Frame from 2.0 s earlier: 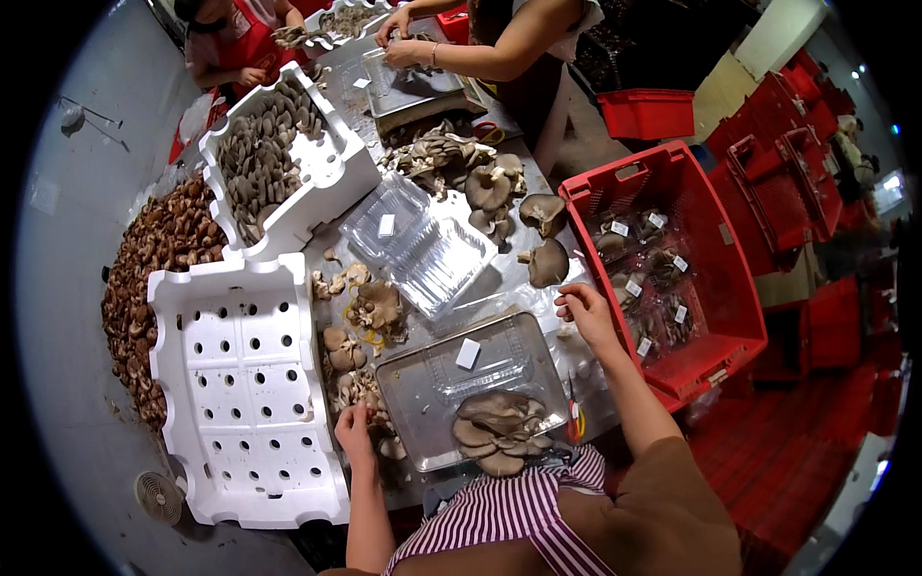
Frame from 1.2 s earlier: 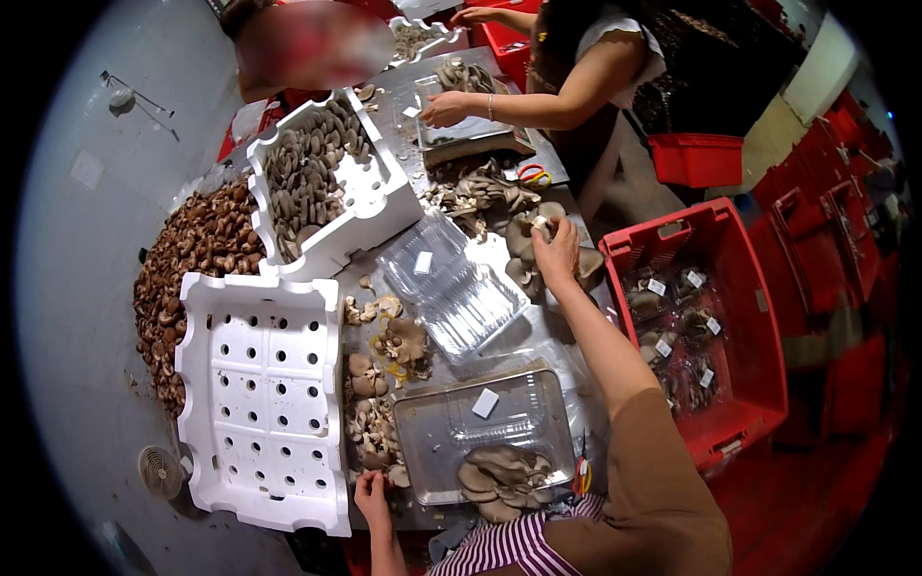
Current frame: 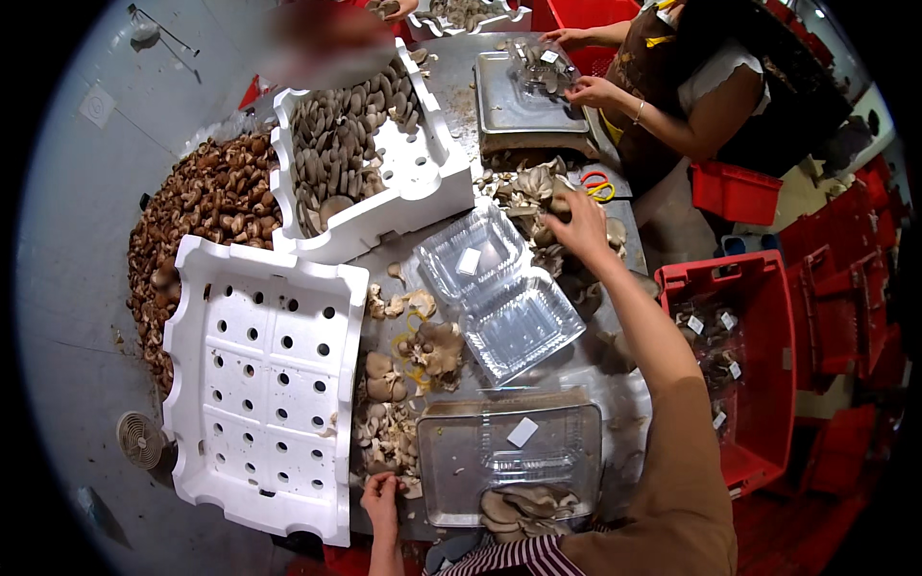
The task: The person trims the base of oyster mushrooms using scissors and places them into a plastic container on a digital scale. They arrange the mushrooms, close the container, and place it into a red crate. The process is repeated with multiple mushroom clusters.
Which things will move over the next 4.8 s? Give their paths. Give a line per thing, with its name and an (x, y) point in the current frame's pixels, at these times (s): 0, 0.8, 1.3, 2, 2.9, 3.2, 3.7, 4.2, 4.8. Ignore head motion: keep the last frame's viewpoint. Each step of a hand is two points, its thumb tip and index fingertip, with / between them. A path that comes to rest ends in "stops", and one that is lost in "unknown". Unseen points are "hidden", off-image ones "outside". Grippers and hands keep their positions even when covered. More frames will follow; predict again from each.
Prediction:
red and yellow handled scissors: hidden hidden hidden hidden (597, 487) (607, 485) outside (636, 569) (631, 522)
grey oyster mushroom cluster: hidden (531, 185) (534, 190) (490, 467) (500, 540) (518, 543) (561, 533) (571, 529) (569, 551)
left hand: (390, 476)/(393, 475) (385, 482)/(388, 480) (388, 482)/(390, 479) (469, 478)/(479, 430) (477, 536)/(496, 523) (504, 540)/(512, 520) (547, 527)/(566, 520) (566, 526)/(571, 513) (572, 552)/(575, 530)
right hand: (549, 217)/(562, 195) (527, 190)/(540, 175) (536, 209)/(532, 199) (532, 473)/(513, 482) (588, 492)/(599, 484) (596, 485)/(610, 468) (583, 570)/(612, 545) (602, 555)/(621, 536) (613, 509)/(624, 495)

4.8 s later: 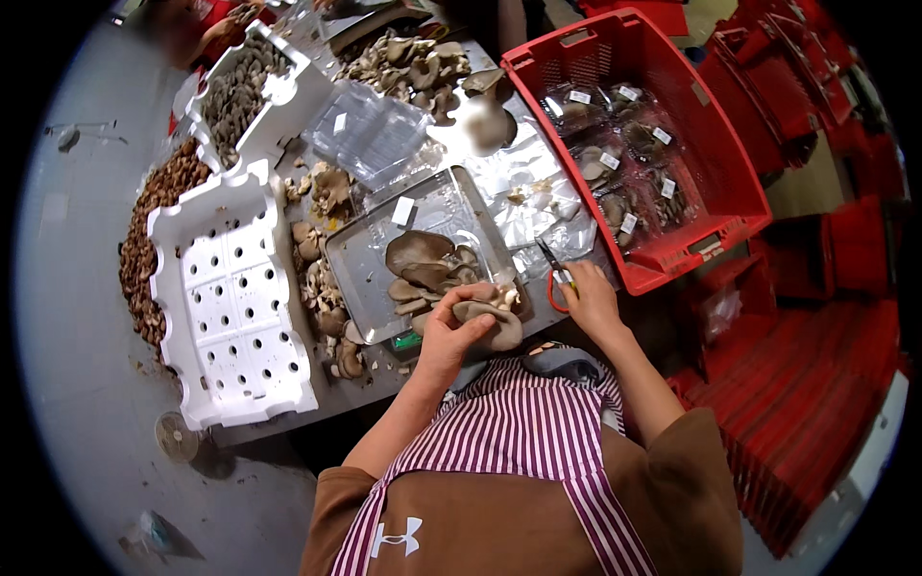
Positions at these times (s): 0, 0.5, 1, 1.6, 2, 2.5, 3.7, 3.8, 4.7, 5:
red and yellow handled scissors: (556, 272) (518, 285) (451, 306) stops
grey oyster mushroom cluster: (490, 321) (505, 351) (496, 335) (489, 320) (485, 324) (506, 288) (460, 295) (472, 287) (512, 273) (475, 286)
left hand: (491, 318)/(487, 293) (511, 349)/(506, 335) (495, 340)/(494, 309) (493, 337)/(479, 300) (486, 343)/(465, 297) (442, 333)/(419, 286) (427, 296)/(410, 267) (429, 297)/(411, 266) (471, 287)/(471, 275) (452, 289)/(447, 274)
right hand: (559, 287)/(564, 267) (547, 284)/(547, 274) (514, 362)/(499, 311) (524, 338)/(500, 308) (522, 338)/(503, 308) (521, 295)/(517, 273) (491, 306)/(476, 286) (502, 295)/(491, 273) (524, 288)/(527, 265) (501, 298)/(492, 276)

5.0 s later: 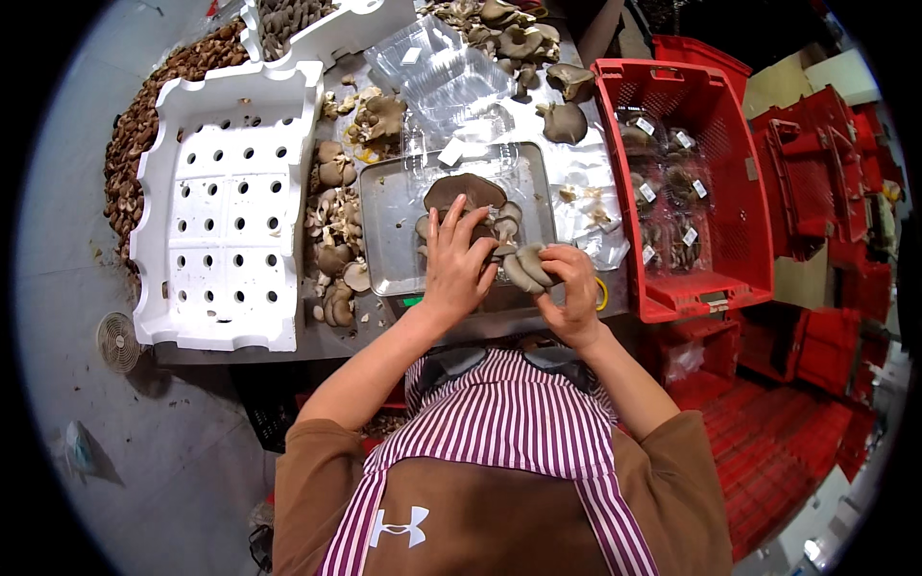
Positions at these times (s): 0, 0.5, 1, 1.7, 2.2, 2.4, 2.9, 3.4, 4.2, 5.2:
grey oyster mushroom cluster: (527, 268) (504, 257) (495, 255) stops
small oyster mushroom piece: (507, 222) (507, 222) (507, 222) (507, 222) (507, 222) (507, 222) (507, 222) (492, 215) (503, 222) (585, 186)
left hand: (490, 263)/(493, 247) (473, 254)/(474, 236) (471, 261)/(473, 231) (432, 301)/(406, 273) (508, 349)/(514, 318) (511, 325)/(515, 295) (505, 292)/(517, 278) (493, 306)/(504, 292) (492, 298)/(503, 291) (511, 304)/(525, 296)
right hand: (540, 287)/(548, 264) (531, 273)/(519, 251) (518, 262)/(502, 243) (534, 244)/(530, 208) (552, 172)/(545, 162) (549, 169)/(543, 162) (534, 137)/(532, 133) (509, 208)/(510, 199) (516, 220)/(523, 216) (609, 178)/(590, 172)

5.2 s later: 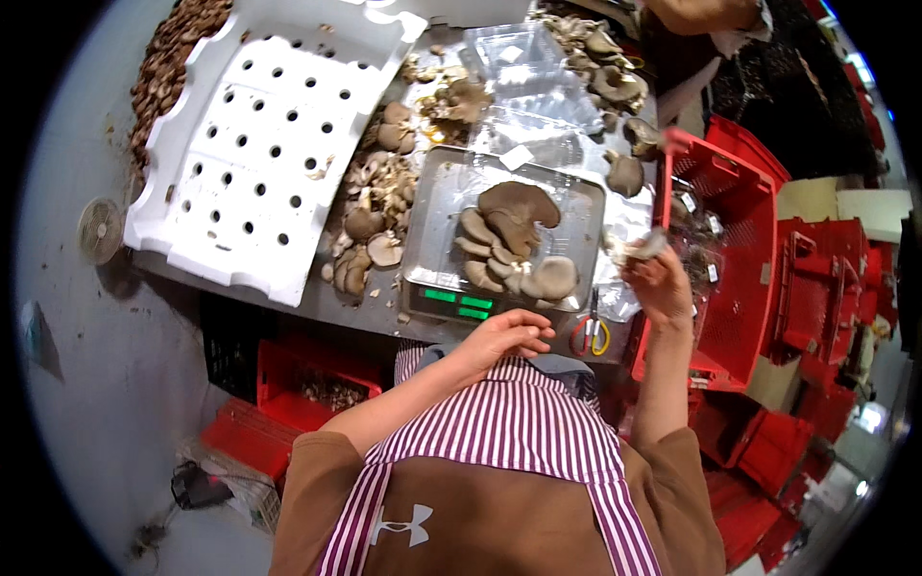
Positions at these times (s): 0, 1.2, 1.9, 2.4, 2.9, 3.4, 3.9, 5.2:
grey oyster mushroom cluster: (550, 279) (549, 281) (537, 265) stops
clear plastic clamshell container with mushrooms: (513, 233) (513, 233) (513, 233) (517, 224) (510, 225) (505, 248) (500, 256) (515, 243)
small oyster mushroom piece: (641, 248) (613, 262) (613, 262) (613, 262) hidden hidden hidden hidden
left hand: (535, 329)/(546, 324) (527, 313)/(535, 308) (527, 299)/(541, 281) (525, 301)/(539, 283) (526, 302)/(541, 285) (520, 304)/(536, 292) (518, 304)/(531, 303) (505, 211)/(507, 184)
right hand: (662, 248)/(646, 235) (566, 302)/(571, 269) (553, 280)/(554, 245) (573, 157)/(575, 157) (625, 163)/(551, 161) (566, 175)/(529, 190) (531, 229)/(515, 207) (579, 151)/(535, 170)

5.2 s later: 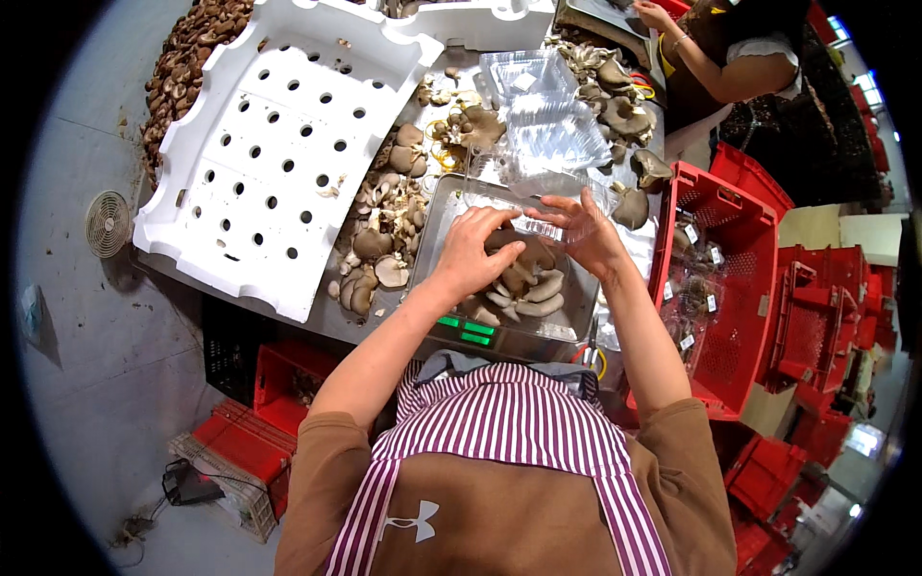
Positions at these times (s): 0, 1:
left hand: (512, 243)/(515, 217) (436, 297)/(434, 290)
right hand: (587, 186)/(544, 202) (569, 225)/(544, 235)

